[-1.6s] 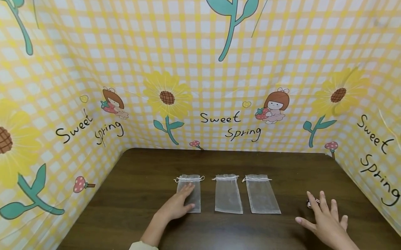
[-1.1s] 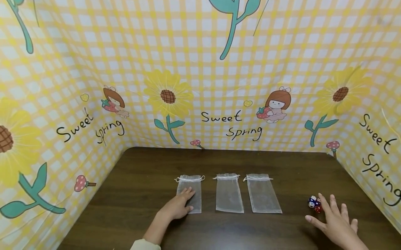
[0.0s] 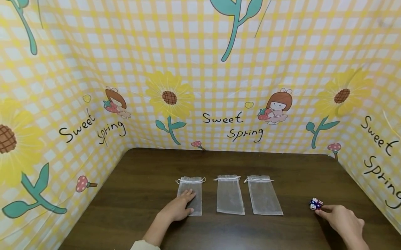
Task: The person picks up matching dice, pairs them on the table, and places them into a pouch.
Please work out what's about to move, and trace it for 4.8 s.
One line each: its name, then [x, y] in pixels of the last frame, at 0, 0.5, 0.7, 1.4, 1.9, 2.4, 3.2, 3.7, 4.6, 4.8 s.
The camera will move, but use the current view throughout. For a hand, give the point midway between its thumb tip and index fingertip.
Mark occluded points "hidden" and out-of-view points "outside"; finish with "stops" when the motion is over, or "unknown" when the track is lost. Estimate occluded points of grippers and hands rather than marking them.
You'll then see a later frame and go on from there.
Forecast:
red die with white pips: [318, 210] [319, 212] [316, 209] [258, 216] [238, 236] stops
red die with white pips: [320, 203] [320, 203] [320, 203] [320, 203] [320, 203] [320, 203] [321, 203] [321, 203] [317, 199] [307, 197]
right hand: [307, 208] [308, 208] [305, 206] [248, 216] [230, 235] [229, 238] [305, 190] [312, 199] [308, 198] [297, 197]

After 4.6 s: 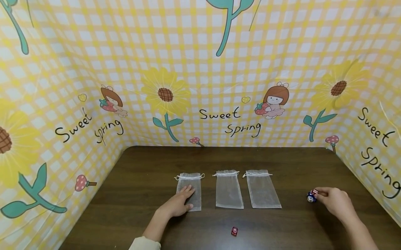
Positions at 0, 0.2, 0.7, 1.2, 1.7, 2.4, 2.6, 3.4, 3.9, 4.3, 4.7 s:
sheer white drawstring pouch: [190, 191] [190, 191] [190, 191] [190, 191] [190, 191] [190, 191] [190, 191] [190, 191] [191, 191] [191, 188] [194, 182]
red die with white pips: [315, 192] [305, 191] [276, 196] [257, 209] [243, 225] [242, 230] stops
right hand: [305, 191] [295, 190] [267, 195] [248, 208] [236, 225] [235, 232] [235, 232] [240, 219] [241, 216] [243, 213] [241, 209]

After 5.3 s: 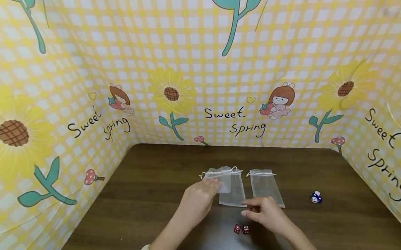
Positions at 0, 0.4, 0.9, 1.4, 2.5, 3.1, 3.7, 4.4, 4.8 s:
sheer white drawstring pouch: [219, 181] [227, 190] [233, 196] [234, 199] [234, 211] [235, 215] [220, 206] stops
left hand: [211, 186] [219, 194] [228, 205] [231, 210] [216, 187] [222, 196] [215, 186] stops
right hand: [234, 206] [236, 193] [237, 190] [234, 192] [237, 197] [234, 201] [237, 202] [239, 219] [237, 226]

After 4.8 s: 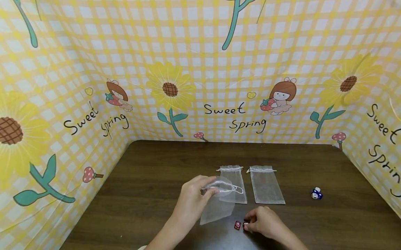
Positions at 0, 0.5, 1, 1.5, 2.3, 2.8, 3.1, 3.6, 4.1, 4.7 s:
sheer white drawstring pouch: [219, 203] [218, 204] [221, 208] [223, 213] [228, 218] [230, 209] [225, 204] [221, 194] stops
red die with white pips: [246, 225] [247, 222] [259, 202] [266, 183] [240, 198] [233, 206] [228, 201] [223, 189] stops
left hand: [212, 184] [212, 185] [216, 189] [218, 195] [224, 199] [223, 198] [219, 194] [214, 184] stops
right hand: [237, 223] [238, 221] [250, 202] [256, 182] [228, 196] [226, 198] [238, 185] [229, 216] [228, 226] [238, 221]

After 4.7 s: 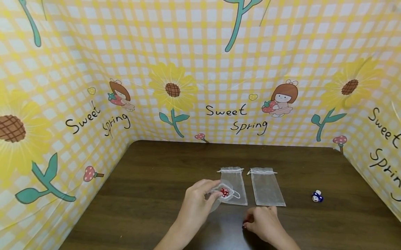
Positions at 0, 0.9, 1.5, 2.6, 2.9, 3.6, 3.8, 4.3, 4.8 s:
sheer white drawstring pouch: [222, 197] [225, 198] [229, 199] [229, 202] [230, 204] [230, 203] [230, 203] [231, 206] [236, 207]
red die with white pips: [245, 222] [267, 180] [249, 183] [223, 217] [228, 217] [227, 217] [226, 215] [231, 216] [245, 214]
red die with white pips: [224, 192] [227, 195] [231, 196] [217, 221] [222, 221] [221, 220] [220, 218] [225, 219] [240, 217]
left hand: [215, 187] [218, 189] [222, 191] [223, 191] [224, 190] [223, 191] stops
right hand: [238, 223] [259, 180] [242, 183] [244, 184] [246, 185] [239, 192] [237, 195] [240, 195] [250, 188]

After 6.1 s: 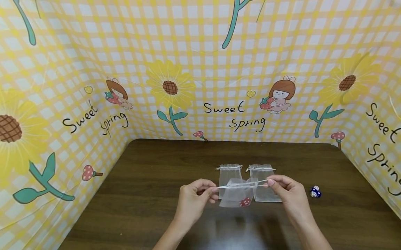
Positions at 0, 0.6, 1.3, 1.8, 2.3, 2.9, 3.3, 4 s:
sheer white drawstring pouch: [237, 194] [237, 194] [237, 192] [239, 192] [241, 191] [233, 188] [224, 184] [190, 181]
red die with white pips: [247, 201] [247, 201] [247, 199] [247, 201] [249, 199] [241, 197] [232, 191] [199, 188]
red die with white pips: [242, 203] [242, 203] [242, 202] [243, 203] [245, 200] [237, 198] [228, 192] [196, 191]
left hand: [211, 188] [210, 186] [207, 184] [206, 185] [202, 181] [194, 177] [184, 175] [152, 174]
right hand: [259, 178] [261, 177] [266, 175] [268, 174] [271, 172] [267, 175] [256, 166] [216, 161]

